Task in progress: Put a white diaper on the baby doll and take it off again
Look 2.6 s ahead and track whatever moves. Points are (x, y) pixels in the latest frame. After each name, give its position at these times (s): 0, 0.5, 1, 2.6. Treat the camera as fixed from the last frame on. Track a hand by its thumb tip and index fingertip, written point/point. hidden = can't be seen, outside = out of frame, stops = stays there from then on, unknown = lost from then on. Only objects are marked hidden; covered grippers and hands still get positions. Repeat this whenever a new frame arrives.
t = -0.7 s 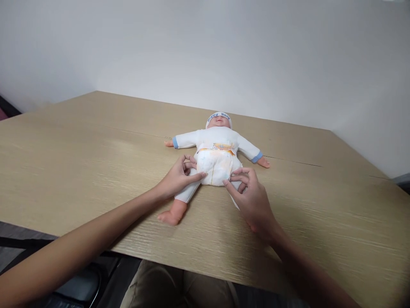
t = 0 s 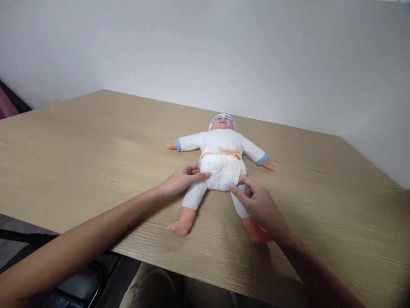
baby doll in white outfit: (221, 157) (221, 157) (221, 157) outside
left hand: (212, 173)/(211, 174) (210, 174)/(209, 175) (192, 160)/(190, 147) outside
right hand: (230, 183)/(231, 188) (230, 190)/(228, 182) (259, 172)/(263, 161) unknown

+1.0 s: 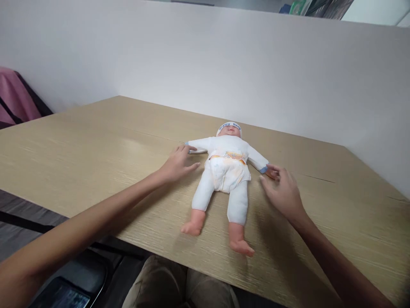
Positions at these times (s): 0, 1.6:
baby doll in white outfit: (227, 166) outside
left hand: (199, 163)/(197, 151) outside

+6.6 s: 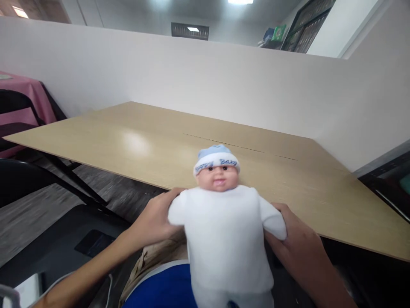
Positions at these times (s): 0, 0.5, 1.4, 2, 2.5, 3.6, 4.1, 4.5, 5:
baby doll in white outfit: (227, 257) (217, 216) (223, 149) (224, 145) (222, 139) stops
white diaper with orange print: (209, 215) (209, 215) (209, 215) (209, 215) (209, 215) (218, 255) (215, 221) (215, 227) (215, 228)
left hand: (183, 218)/(190, 197) (183, 183)/(188, 171) (205, 136)/(197, 132) (199, 135)/(197, 129) (193, 128)/(188, 120) unknown
right hand: (264, 220)/(266, 214) (255, 202)/(255, 194) (239, 144)/(245, 146) (243, 144)/(250, 137) (243, 157)/(248, 147) (227, 258)/(227, 234) (222, 223)/(222, 210) (237, 217)/(244, 206) (207, 193)/(210, 179)

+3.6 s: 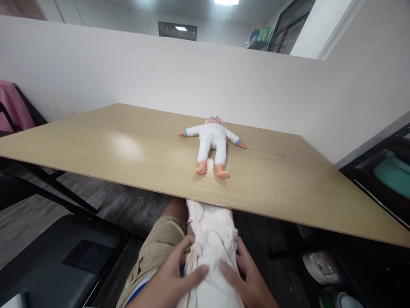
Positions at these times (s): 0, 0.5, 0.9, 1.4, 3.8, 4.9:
baby doll in white outfit: (213, 140) (213, 140) (213, 140) (213, 140) (210, 129) (212, 138)
white diaper with orange print: (213, 252) (209, 220) (209, 225) (209, 226) (208, 157) (209, 156)
right hand: (222, 254)/(222, 231) (216, 221)/(215, 208) (230, 214)/(236, 203) (200, 193)/(203, 179) (215, 148)/(211, 146) (229, 165)/(220, 163)

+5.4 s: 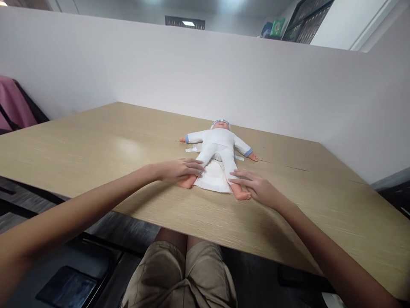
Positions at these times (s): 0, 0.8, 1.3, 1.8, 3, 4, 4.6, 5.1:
white diaper with orange print: (214, 173) (220, 154) (220, 149) (218, 163) (218, 167) (216, 164) (212, 166) (213, 165)
left hand: (190, 176)/(204, 178) (210, 143)/(206, 147) (214, 132)/(209, 137) (211, 141)/(206, 148) (237, 166)/(234, 155) (197, 150)/(198, 143) (191, 163)/(183, 162) (195, 151)/(184, 157)
right hand: (244, 184)/(229, 181) (237, 155)/(235, 158) (231, 137)/(228, 141) (235, 150)/(233, 155) (240, 157)/(244, 167) (231, 163)/(227, 152) (201, 155)/(203, 151) (201, 157)/(201, 146)

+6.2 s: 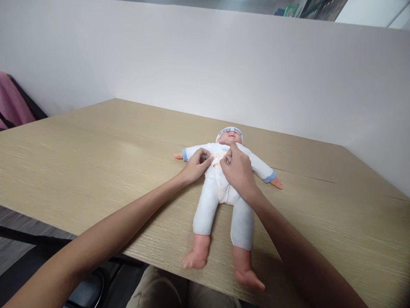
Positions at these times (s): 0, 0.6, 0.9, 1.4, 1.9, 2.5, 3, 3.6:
left hand: (214, 156)/(209, 157) (218, 207)/(209, 210) (224, 203)/(210, 198) (220, 199)/(216, 198) (219, 198)/(211, 195) (221, 201)/(215, 192) (218, 191)/(219, 189) (201, 167)/(199, 156)
right hand: (227, 160)/(220, 144) (235, 213)/(232, 216) (234, 204)/(236, 203) (232, 212)/(230, 203) (231, 206)/(238, 196) (235, 204)/(235, 202) (239, 203)/(239, 201) (261, 179)/(271, 166)

